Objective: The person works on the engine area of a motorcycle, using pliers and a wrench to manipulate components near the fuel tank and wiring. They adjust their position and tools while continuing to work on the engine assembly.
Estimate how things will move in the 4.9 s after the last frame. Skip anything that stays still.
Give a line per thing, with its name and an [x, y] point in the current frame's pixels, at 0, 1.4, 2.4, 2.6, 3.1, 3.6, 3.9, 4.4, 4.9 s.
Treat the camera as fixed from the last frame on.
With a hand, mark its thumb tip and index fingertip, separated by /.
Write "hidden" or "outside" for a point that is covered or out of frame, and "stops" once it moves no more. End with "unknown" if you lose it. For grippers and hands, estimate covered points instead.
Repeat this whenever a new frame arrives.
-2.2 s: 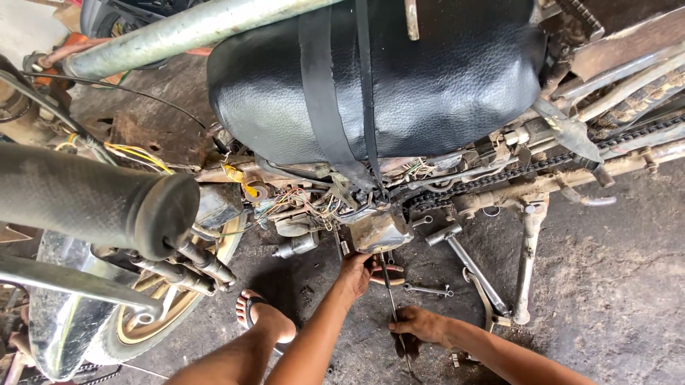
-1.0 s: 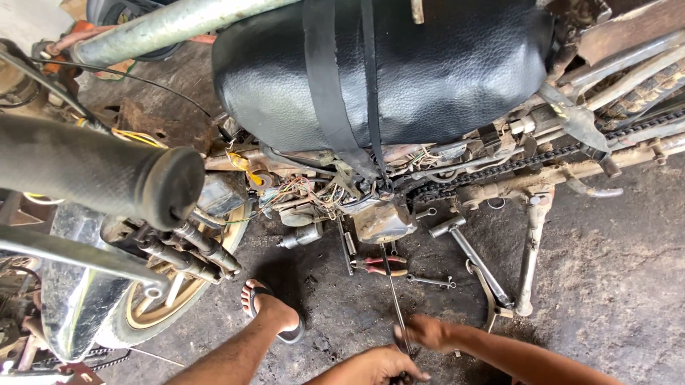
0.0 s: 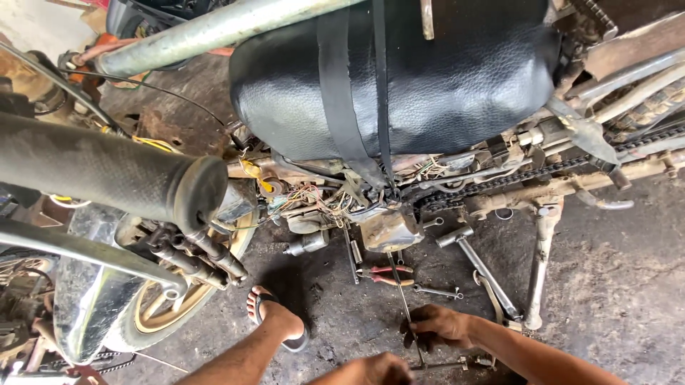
long T-handle socket wrench: [406, 308] [397, 317] [396, 334] [402, 337] [404, 333] [403, 338] [401, 335] [409, 317] [409, 317]
small combination wrench: [437, 292] [437, 292] [437, 292] [437, 292] [431, 292] [427, 293] [417, 308] [352, 297] hidden
left hand: [391, 378]/[398, 381] [378, 253]/[382, 253] [377, 253]/[383, 252] [381, 252]/[386, 252] [394, 274]/[396, 273] [409, 284]/[409, 276] [409, 278]/[403, 260] [360, 272]/[355, 269] [307, 247]/[307, 220]
right hand: [409, 326]/[402, 328] [392, 323]/[390, 328] [393, 362]/[396, 362] [395, 357]/[398, 359] [439, 302]/[434, 284] [450, 304]/[446, 296] [426, 324]/[429, 317] [353, 288]/[358, 282] [309, 267]/[315, 273]

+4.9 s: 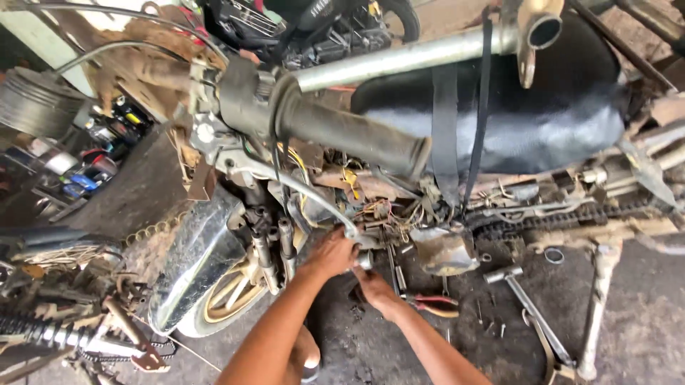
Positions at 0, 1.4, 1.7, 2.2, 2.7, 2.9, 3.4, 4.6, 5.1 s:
left hand: [356, 249]/[358, 225] [357, 236]/[352, 235] [356, 235]/[355, 231] [358, 235]/[353, 232] [356, 229]/[356, 220] [353, 232]/[353, 224] stops
right hand: [352, 270]/[355, 278] [355, 236]/[360, 227] [343, 241]/[356, 224] [358, 230]/[357, 231] [369, 237]/[366, 241] [352, 235]/[352, 226] [378, 244]/[376, 244] [375, 248]/[375, 245] [370, 249]/[368, 254]

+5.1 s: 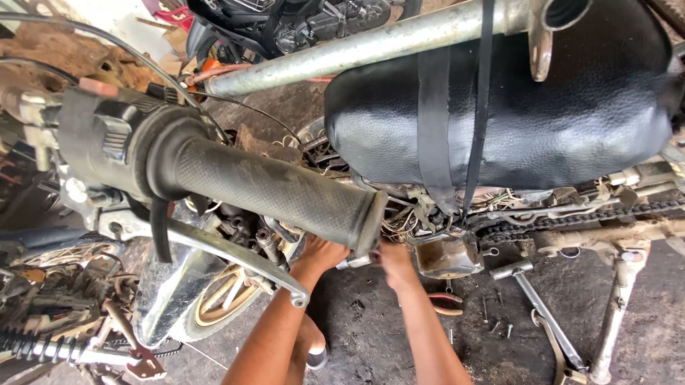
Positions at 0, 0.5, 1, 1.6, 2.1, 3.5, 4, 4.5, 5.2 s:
left hand: [347, 237]/[345, 227] [349, 236]/[347, 226] [346, 240]/[344, 231] [349, 239]/[347, 225] [352, 234]/[350, 219] [360, 223]/[345, 220] stops
right hand: [372, 248]/[370, 253] [361, 245]/[360, 242] [357, 248]/[356, 241] [352, 247]/[354, 236] [346, 246]/[351, 232] [366, 260]/[367, 257] [367, 262]/[366, 259] [368, 260]/[369, 257] [373, 261]/[373, 260]

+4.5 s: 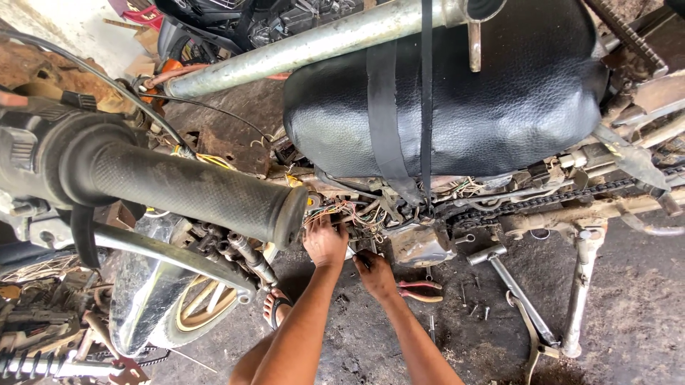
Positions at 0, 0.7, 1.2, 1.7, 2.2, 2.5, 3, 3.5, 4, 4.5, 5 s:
right hand: [355, 257]/[356, 254] [359, 257]/[360, 256] [361, 258]/[363, 259] [360, 262]/[361, 257] [360, 254]/[361, 249] [356, 258]/[358, 251] [360, 259]/[361, 255] [361, 259]/[363, 257] [362, 261]/[365, 258] [362, 257]/[362, 251] [358, 253]/[357, 234]

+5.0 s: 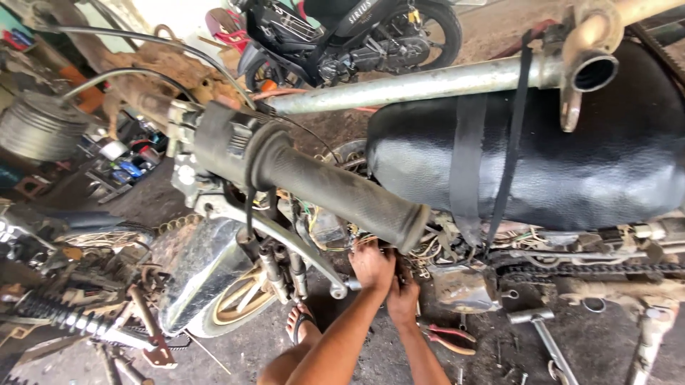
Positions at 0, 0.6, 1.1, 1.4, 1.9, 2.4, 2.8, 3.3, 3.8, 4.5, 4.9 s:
right hand: [394, 274]/[396, 256] [396, 281]/[396, 269] [398, 279]/[398, 268] [397, 279]/[396, 267] [396, 280]/[396, 270] [395, 279]/[396, 270] [395, 278]/[395, 269] [396, 274]/[398, 256] [395, 274]/[399, 259] [398, 271]/[401, 256] [406, 253]/[394, 250]

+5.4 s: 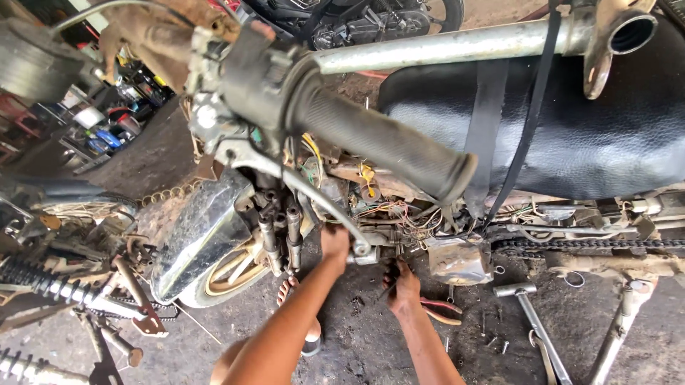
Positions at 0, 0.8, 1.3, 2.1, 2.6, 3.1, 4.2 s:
small combination wrench: [390, 287] [386, 302] [390, 306] [416, 309] hidden hidden hidden
left hand: [344, 222]/[341, 226] [355, 200]/[347, 194] [347, 201]/[353, 198] [394, 224]/[396, 218] [402, 214]/[397, 207] [405, 214]/[403, 211] [402, 229]/[398, 218]
right hand: [398, 258]/[389, 259] [392, 266]/[387, 274] [399, 270]/[393, 276] [426, 275]/[416, 280] [411, 264]/[411, 273] [409, 254]/[414, 240] [416, 242]/[417, 213]

